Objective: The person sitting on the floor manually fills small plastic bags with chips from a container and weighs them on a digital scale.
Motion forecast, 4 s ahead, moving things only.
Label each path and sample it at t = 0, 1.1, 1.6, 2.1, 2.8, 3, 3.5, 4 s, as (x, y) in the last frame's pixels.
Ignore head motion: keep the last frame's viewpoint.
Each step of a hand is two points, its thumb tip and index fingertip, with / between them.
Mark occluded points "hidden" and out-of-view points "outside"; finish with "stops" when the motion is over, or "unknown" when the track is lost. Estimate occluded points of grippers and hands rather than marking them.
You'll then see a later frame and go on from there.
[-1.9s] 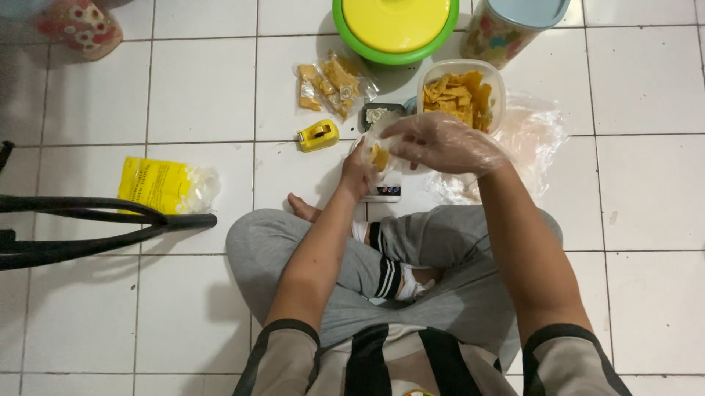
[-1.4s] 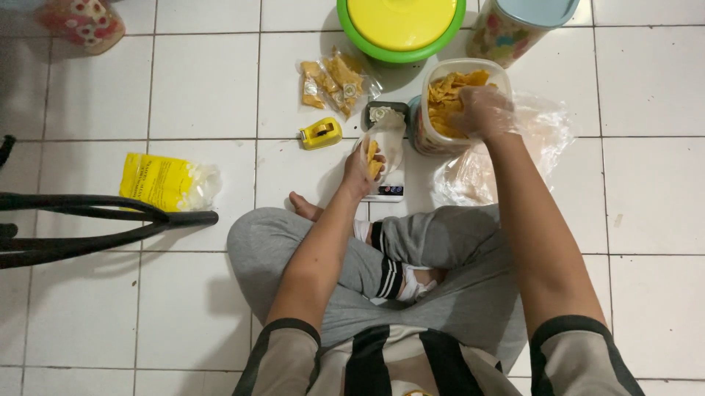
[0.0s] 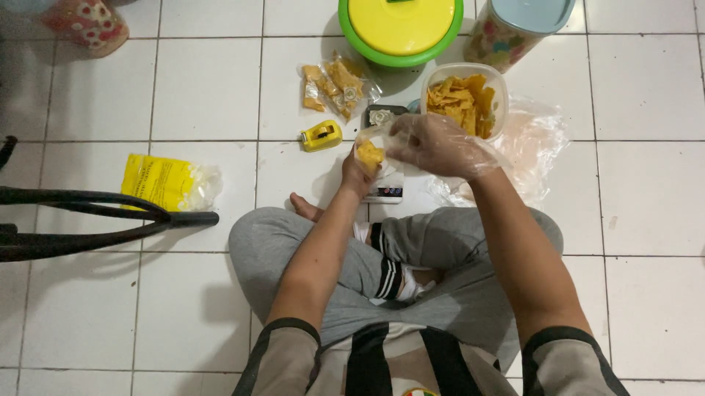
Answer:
small clear plastic bag of chips: (376, 152) (391, 130) (391, 126) (406, 140) (402, 161) (403, 149) (405, 139) (393, 131)
left hand: (354, 135)/(368, 143) (372, 136)/(368, 137) (377, 138)/(372, 128) (379, 139)/(386, 134) (395, 145)/(394, 144) (388, 137)/(391, 127) (383, 133)/(391, 136) (365, 135)/(391, 131)
right hand: (393, 148)/(392, 132) (423, 143)/(420, 137) (441, 125)/(446, 130) (447, 108)/(448, 106) (405, 167)/(416, 159) (414, 148)/(422, 143) (417, 133)/(421, 146) (423, 123)/(417, 116)

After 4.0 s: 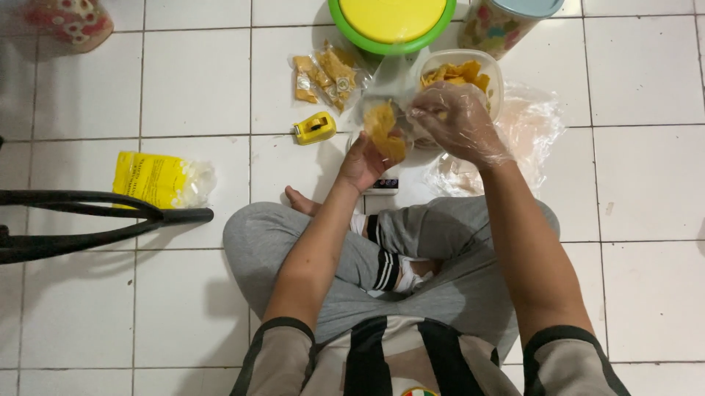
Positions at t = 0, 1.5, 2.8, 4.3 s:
small clear plastic bag of chips: (387, 123) (389, 151) (379, 142) (376, 136)
left hand: (359, 127)/(385, 122) (361, 129)/(374, 127) (362, 154)/(344, 140) (350, 174)/(342, 167)
right hand: (416, 115)/(410, 108) (412, 147)/(414, 143) (402, 154)/(413, 150) (409, 179)/(414, 171)

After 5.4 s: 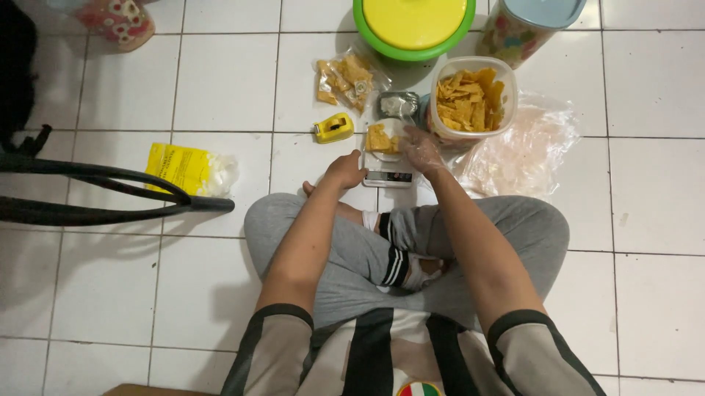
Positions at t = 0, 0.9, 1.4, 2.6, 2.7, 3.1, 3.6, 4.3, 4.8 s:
small clear plastic bag of chips: (384, 136) (380, 120) (366, 162) (385, 154) (387, 153) (398, 153) (400, 156) (394, 136) (386, 132)
left hand: (363, 170)/(357, 155) (359, 122)/(353, 132) (358, 130)/(361, 130) (358, 131)/(365, 139) (358, 130)/(366, 141) (377, 137)/(382, 141) (384, 140)/(386, 145) (370, 128)/(370, 128) (363, 142)/(367, 142)
right hand: (400, 142)/(404, 129) (398, 144)/(395, 140) (398, 144)/(382, 141) (410, 125)/(405, 157) (413, 128)/(410, 149) (431, 119)/(428, 129) (419, 136)/(416, 139) (443, 88)/(437, 103) (415, 108)/(420, 113)

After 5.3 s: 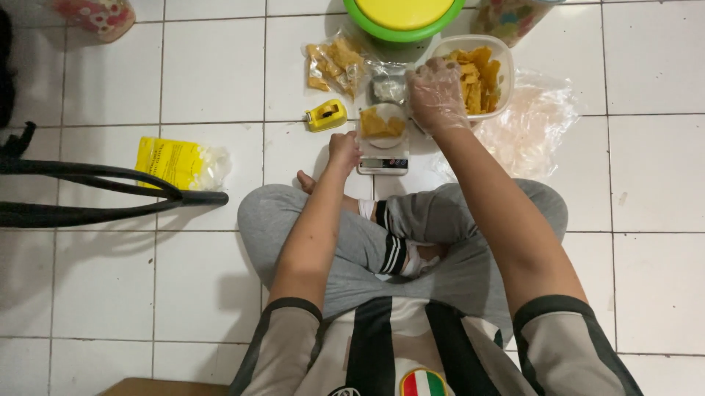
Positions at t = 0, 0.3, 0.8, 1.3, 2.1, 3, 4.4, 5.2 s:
left hand: (354, 133)/(357, 137) (350, 130)/(351, 131) (354, 132)/(350, 134) (357, 137)/(347, 138) (351, 138)/(347, 133) (349, 107)/(357, 115) (352, 113)/(366, 120) (349, 112)/(366, 118)
right hand: (412, 88)/(413, 78) (413, 93)/(418, 87) (386, 118)/(394, 122) (373, 160)/(386, 139) (384, 116)/(389, 113) (461, 58)/(462, 63) (439, 69)/(442, 69) (412, 98)/(417, 94)

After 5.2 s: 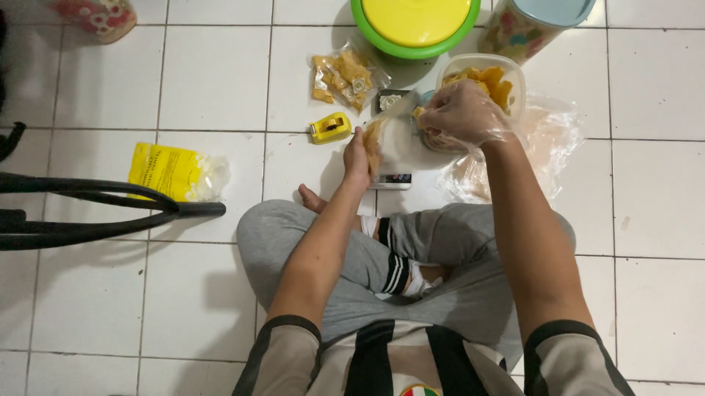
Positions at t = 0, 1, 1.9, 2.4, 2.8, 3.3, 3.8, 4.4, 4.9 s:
small clear plastic bag of chips: (386, 137) (385, 138) (386, 135) (367, 130) (369, 133) (374, 135) stops
small yellow chip piece: (419, 112) (398, 207) hidden hidden hidden hidden (402, 111) (392, 115) hidden
left hand: (355, 129)/(372, 135) (356, 130)/(372, 139) (353, 128)/(371, 131) (343, 129)/(357, 133) (344, 126)/(360, 132) (346, 127)/(359, 133) (349, 128)/(365, 131) (352, 129)/(365, 131) (347, 128)/(356, 133)
right hand: (423, 123)/(428, 118) (447, 91)/(445, 90) (417, 110)/(422, 93) (411, 195)/(412, 192) (393, 197)/(394, 195) (398, 178)/(401, 174) (409, 103)/(413, 106) (402, 111)/(401, 106) (389, 125)/(406, 119)

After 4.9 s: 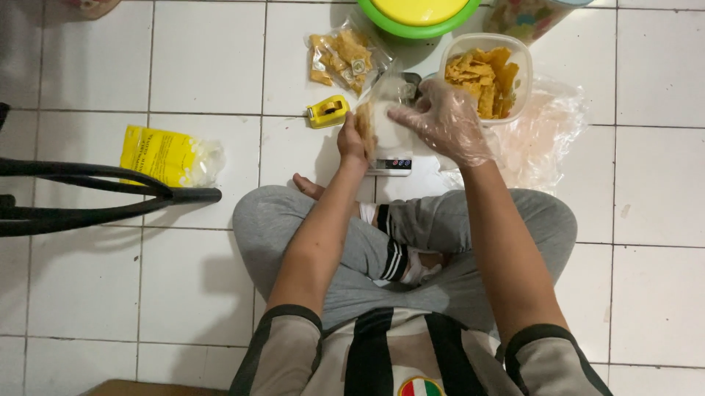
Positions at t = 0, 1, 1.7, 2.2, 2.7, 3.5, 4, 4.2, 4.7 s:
small clear plastic bag of chips: (377, 121) (387, 127) (389, 131) (389, 131) (385, 132) (395, 120) (399, 124) stops
left hand: (348, 112)/(357, 117) (365, 133)/(358, 134) (360, 137)/(358, 135) (364, 141)/(361, 139) (365, 145)/(360, 139) (370, 106)/(373, 107) (372, 112)/(375, 109) (370, 111)/(375, 109) (388, 118)/(384, 105)
right hand: (394, 110)/(412, 103) (409, 148)/(409, 140) (422, 160)/(422, 157) (421, 148)/(425, 141) (395, 129)/(405, 133) (446, 128)/(422, 110) (442, 113)/(455, 134) (458, 98)/(461, 120) (432, 135)/(423, 123)

